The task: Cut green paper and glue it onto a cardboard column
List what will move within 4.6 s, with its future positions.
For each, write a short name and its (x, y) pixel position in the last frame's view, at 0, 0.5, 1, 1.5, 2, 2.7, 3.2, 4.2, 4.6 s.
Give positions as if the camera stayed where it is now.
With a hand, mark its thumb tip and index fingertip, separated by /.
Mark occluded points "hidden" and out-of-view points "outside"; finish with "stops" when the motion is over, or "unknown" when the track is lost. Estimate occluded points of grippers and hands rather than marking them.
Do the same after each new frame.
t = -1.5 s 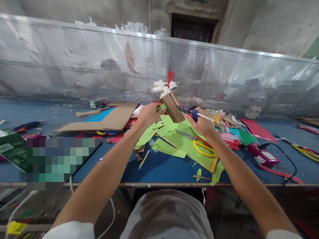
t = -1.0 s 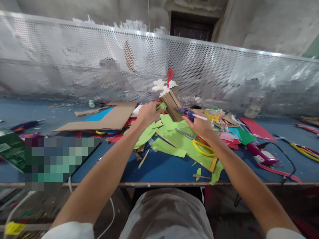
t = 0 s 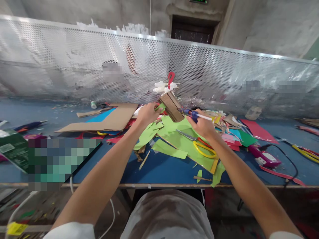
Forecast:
cardboard column with green hook handle: (172, 107) (172, 106) (171, 106) (170, 106) (169, 105) (167, 104) stops

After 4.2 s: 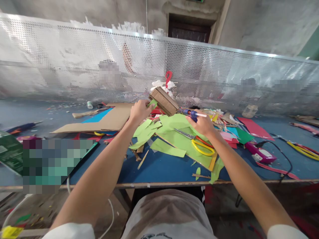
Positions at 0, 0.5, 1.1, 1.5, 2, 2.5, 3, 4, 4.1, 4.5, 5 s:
cardboard column with green hook handle: (164, 102) (165, 102) (177, 109) (177, 108) (162, 96) (165, 100) (167, 102) (166, 98) (166, 99) (167, 102) (167, 103)
blue hot glue gun: (192, 114) (190, 115) (192, 112) (201, 106) (199, 110) (191, 122) stops
light green paper strip: (169, 147) (169, 147) (169, 147) (169, 147) (169, 147) (169, 147) (169, 147) (162, 145) (162, 145) (160, 145) (172, 135)
left hand: (154, 105)/(152, 108) (154, 105)/(152, 107) (167, 111)/(163, 111) (165, 111)/(162, 112) (153, 102)/(151, 107) (155, 105)/(152, 110) (155, 107)/(153, 110) (156, 105)/(157, 106) (157, 105)/(157, 107) (159, 107)/(158, 107) (160, 107)/(157, 107)
right hand: (187, 116)/(188, 115) (186, 116)/(188, 117) (185, 113)/(188, 115) (194, 109)/(194, 114) (192, 121)/(197, 119) (187, 127)/(193, 127) (165, 148)/(164, 138) (163, 152)/(158, 142) (163, 152)/(158, 142) (166, 148)/(159, 142) (172, 127)/(168, 125)

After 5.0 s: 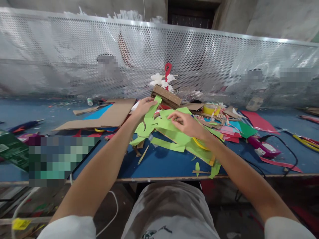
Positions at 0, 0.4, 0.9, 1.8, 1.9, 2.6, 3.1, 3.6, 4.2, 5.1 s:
cardboard column with green hook handle: (166, 97) (172, 99) (177, 105) (176, 105) (176, 105) (177, 106) (177, 106) (176, 102) stops
light green paper strip: (172, 130) (179, 118) (186, 99) (179, 101) (179, 101) (179, 102) (179, 103) (177, 100) stops
left hand: (159, 102)/(157, 101) (162, 104)/(159, 101) (167, 107)/(163, 102) (168, 109)/(164, 95) (168, 109)/(164, 95) (169, 109)/(165, 95) (168, 109)/(167, 95) (166, 107)/(163, 94) stops
right hand: (172, 122)/(167, 120) (179, 116)/(176, 111) (181, 98)/(179, 93) (175, 97)/(171, 93) (175, 97)/(170, 93) (176, 99)/(167, 99) (176, 100)/(166, 99) (178, 100)/(173, 91) (179, 102)/(176, 91) (177, 104)/(177, 90)

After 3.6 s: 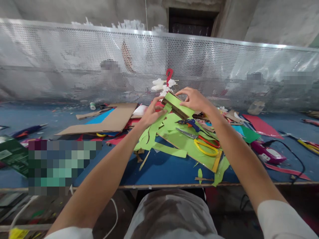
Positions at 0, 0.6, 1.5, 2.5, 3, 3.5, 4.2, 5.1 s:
cardboard column with green hook handle: (177, 106) (178, 105) (178, 105) (177, 102) (180, 106) (184, 108) (178, 103) (175, 99)
light green paper strip: (178, 105) (178, 104) (178, 103) (176, 101) (180, 106) (184, 108) (178, 103) (175, 99)
left hand: (168, 111)/(165, 98) (168, 111)/(165, 98) (167, 110)/(163, 98) (165, 109)/(160, 96) (168, 113)/(165, 98) (171, 115)/(169, 99) (167, 110)/(163, 96) (164, 107)/(158, 95)
right hand: (179, 104)/(175, 96) (180, 106)/(178, 96) (179, 108)/(179, 95) (183, 106)/(182, 95) (181, 107)/(179, 93) (176, 100)/(178, 87) (181, 100)/(183, 99) (199, 93)/(200, 95)

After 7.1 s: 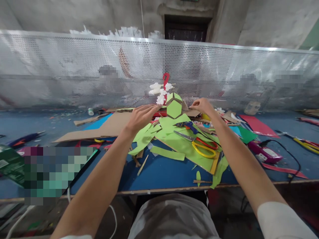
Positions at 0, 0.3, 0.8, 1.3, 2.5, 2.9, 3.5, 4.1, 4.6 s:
cardboard column with green hook handle: (174, 106) (175, 106) (171, 109) (172, 111) (165, 116) (166, 117) (166, 117) (166, 117) (168, 119)
light green paper strip: (168, 111) (168, 111) (167, 112) (166, 112) (158, 117) (159, 118) (159, 117) (159, 117) (161, 120)
left hand: (156, 113)/(161, 108) (156, 112)/(162, 108) (153, 112)/(156, 105) (156, 114)/(156, 107) (151, 114)/(153, 108) (151, 115)/(153, 108) (151, 115)/(153, 108) (151, 116)/(154, 108) (155, 118)/(157, 106)
right hand: (190, 108)/(193, 109) (193, 103)/(196, 109) (186, 111)/(183, 108) (175, 111)/(185, 111) (189, 127)/(196, 129) (188, 126)/(195, 129) unknown

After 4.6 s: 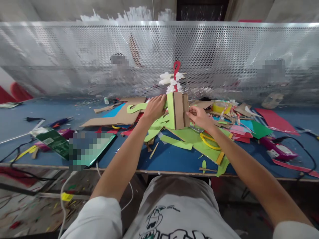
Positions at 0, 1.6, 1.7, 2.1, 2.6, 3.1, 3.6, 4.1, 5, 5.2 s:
cardboard column with green hook handle: (178, 110) (185, 106) (185, 105) (187, 104) (188, 105) (181, 107) (180, 109) (175, 108) (176, 110) (178, 112)
blue hot glue gun: hidden hidden hidden hidden hidden hidden hidden (199, 116) (210, 97) (211, 92)
light green paper strip: (171, 111) (177, 105) (177, 105) (180, 104) (180, 105) (174, 107) (173, 108) (167, 109) (169, 110) (170, 112)
right hand: (183, 110)/(188, 114) (189, 108)/(195, 110) (189, 108)/(195, 110) (191, 107)/(197, 109) (191, 107)/(197, 109) (185, 110)/(192, 112) (186, 110)/(192, 113) (199, 109)/(204, 111) (203, 105)/(208, 102) (206, 102)/(211, 101)

